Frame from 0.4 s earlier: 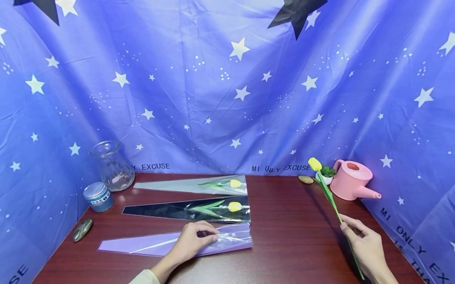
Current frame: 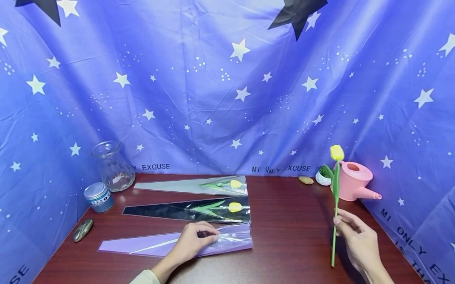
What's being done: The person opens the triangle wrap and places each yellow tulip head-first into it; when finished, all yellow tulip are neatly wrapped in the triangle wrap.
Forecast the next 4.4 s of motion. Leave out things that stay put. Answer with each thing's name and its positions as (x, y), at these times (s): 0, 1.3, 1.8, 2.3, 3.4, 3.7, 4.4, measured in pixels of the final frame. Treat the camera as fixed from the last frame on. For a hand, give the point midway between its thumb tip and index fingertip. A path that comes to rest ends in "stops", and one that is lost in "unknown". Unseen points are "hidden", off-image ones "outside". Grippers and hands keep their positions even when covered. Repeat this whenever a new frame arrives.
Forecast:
yellow tulip: (336, 200) (297, 214) (281, 219) (271, 221) (266, 226) stops
right hand: (339, 214) (289, 221) (271, 226) (261, 229) (311, 198) (305, 197) (301, 215)

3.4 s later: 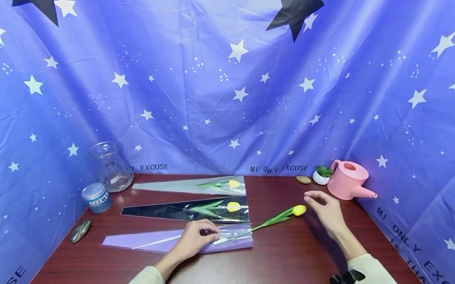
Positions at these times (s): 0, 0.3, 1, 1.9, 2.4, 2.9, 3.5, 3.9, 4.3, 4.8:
yellow tulip: (264, 225) (264, 225) (266, 228) (262, 227) (251, 233) (238, 233) (239, 234) (239, 234) (239, 234) (235, 233)
right hand: (309, 197) (302, 196) (299, 214) (294, 225) (279, 232) (264, 234) (269, 230) (280, 232) (280, 234) (275, 231)

